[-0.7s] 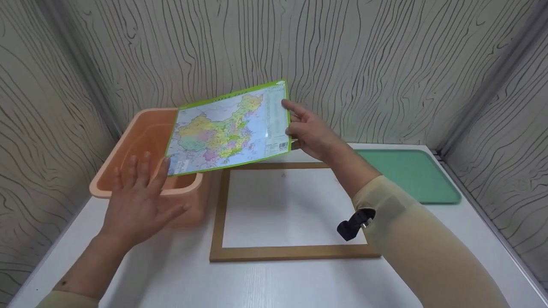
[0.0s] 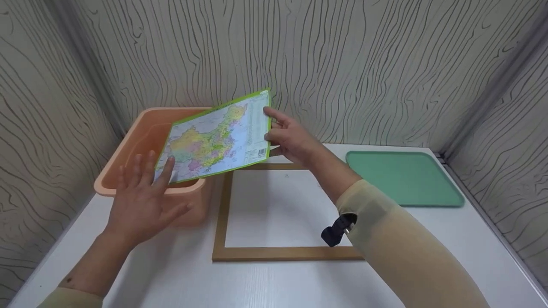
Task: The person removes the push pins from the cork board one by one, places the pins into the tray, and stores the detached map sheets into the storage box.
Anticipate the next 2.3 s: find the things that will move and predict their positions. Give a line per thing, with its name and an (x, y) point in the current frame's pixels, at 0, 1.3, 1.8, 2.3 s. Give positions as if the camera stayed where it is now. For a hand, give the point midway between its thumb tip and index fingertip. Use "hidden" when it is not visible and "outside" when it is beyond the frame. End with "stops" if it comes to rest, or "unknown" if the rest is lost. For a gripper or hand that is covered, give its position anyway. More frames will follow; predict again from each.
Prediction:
green-bordered map sheet: (218, 139) (206, 148) (205, 151) (205, 154)
right hand: (271, 129) (247, 138) (243, 140) (237, 144)

